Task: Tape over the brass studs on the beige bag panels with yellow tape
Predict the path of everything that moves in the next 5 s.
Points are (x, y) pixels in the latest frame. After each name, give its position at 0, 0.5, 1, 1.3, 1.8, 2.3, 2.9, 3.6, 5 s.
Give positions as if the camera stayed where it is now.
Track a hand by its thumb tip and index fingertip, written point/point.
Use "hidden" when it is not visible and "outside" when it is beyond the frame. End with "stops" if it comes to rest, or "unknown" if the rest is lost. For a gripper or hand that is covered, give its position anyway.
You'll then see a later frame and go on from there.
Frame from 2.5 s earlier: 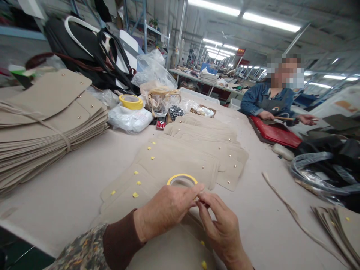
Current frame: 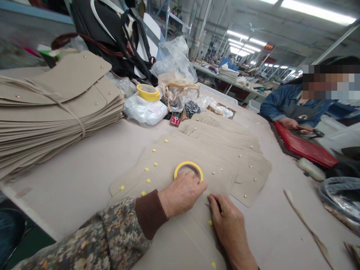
yellow tape roll: (188, 175) (195, 174) (198, 178) (193, 178) (190, 175) (188, 175) (188, 178) (198, 181) (194, 177)
left hand: (197, 191)/(198, 194) (204, 190)/(211, 185) (208, 201)/(213, 192) (204, 197)/(205, 198) (198, 194)/(199, 196) (196, 192)/(199, 195) (194, 194)/(198, 198) (210, 204)/(217, 190) (202, 196)/(202, 199)
right hand: (212, 199)/(209, 200) (211, 205)/(210, 212) (218, 204)/(210, 203) (213, 199)/(210, 199) (215, 186)/(213, 189) (212, 184)/(214, 182) (213, 186)/(211, 189) (218, 206)/(212, 201) (213, 197)/(210, 202)

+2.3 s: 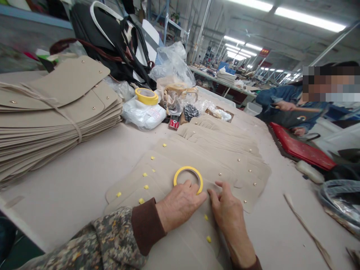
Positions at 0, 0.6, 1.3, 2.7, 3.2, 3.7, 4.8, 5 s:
yellow tape roll: (188, 180) (188, 183) (198, 186) (194, 183) (193, 182) (191, 185) (197, 187) (197, 188)
left hand: (196, 198)/(199, 201) (194, 200)/(197, 204) (211, 211)/(217, 196) (201, 202)/(202, 205) (200, 202)/(201, 204) (201, 204)/(200, 206) (208, 208)/(208, 209) (209, 207)/(208, 212)
right hand: (212, 190)/(214, 187) (213, 191)/(211, 194) (218, 213)/(212, 208) (213, 203)/(210, 208) (217, 204)/(217, 206) (213, 199)/(209, 198) (221, 213)/(213, 213) (218, 210)/(213, 211)

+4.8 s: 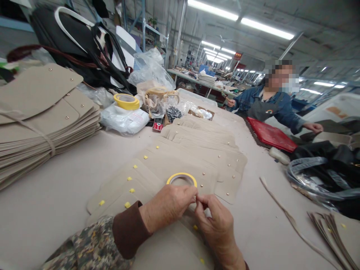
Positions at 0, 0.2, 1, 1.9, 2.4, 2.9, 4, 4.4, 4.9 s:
left hand: (192, 199)/(193, 201) (193, 199)/(192, 203) (190, 199)/(191, 202) (188, 195)/(191, 197) (197, 201)/(203, 185) (193, 194)/(194, 200) (188, 193)/(189, 195) (189, 194)/(189, 197) (188, 195)/(188, 198)
right hand: (203, 202)/(196, 203) (200, 200)/(197, 202) (202, 184)/(200, 188) (201, 188)/(199, 192) (205, 201)/(198, 196) (204, 199)/(197, 200) (199, 197)/(200, 205) (198, 198)/(198, 201) (199, 202)/(198, 205)

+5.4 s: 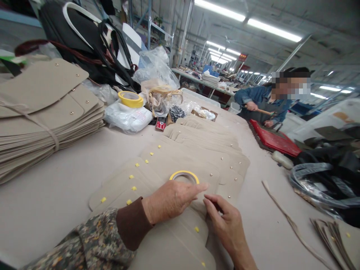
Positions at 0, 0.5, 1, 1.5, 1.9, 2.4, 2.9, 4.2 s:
left hand: (194, 197)/(202, 191) (195, 199)/(198, 197) (196, 200)/(195, 202) (193, 200)/(194, 202) (191, 199)/(192, 202) (190, 196)/(193, 199) (195, 194)/(204, 183) (194, 193)/(193, 196)
right hand: (206, 202)/(203, 204) (204, 202)/(198, 203) (207, 189)/(206, 195) (204, 186)/(203, 192) (207, 187)/(209, 187) (204, 188)/(202, 191) (206, 198)/(203, 193) (210, 188)/(208, 191)

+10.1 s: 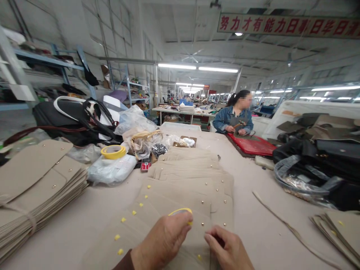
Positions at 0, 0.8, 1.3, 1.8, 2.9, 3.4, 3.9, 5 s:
yellow tape roll: (180, 218) (184, 210) (182, 214) (179, 217) (182, 218) hidden hidden (179, 220)
left hand: (187, 229)/(193, 226) (193, 226)/(203, 212) unknown
right hand: (206, 236)/(205, 245) (206, 226)/(197, 229) unknown

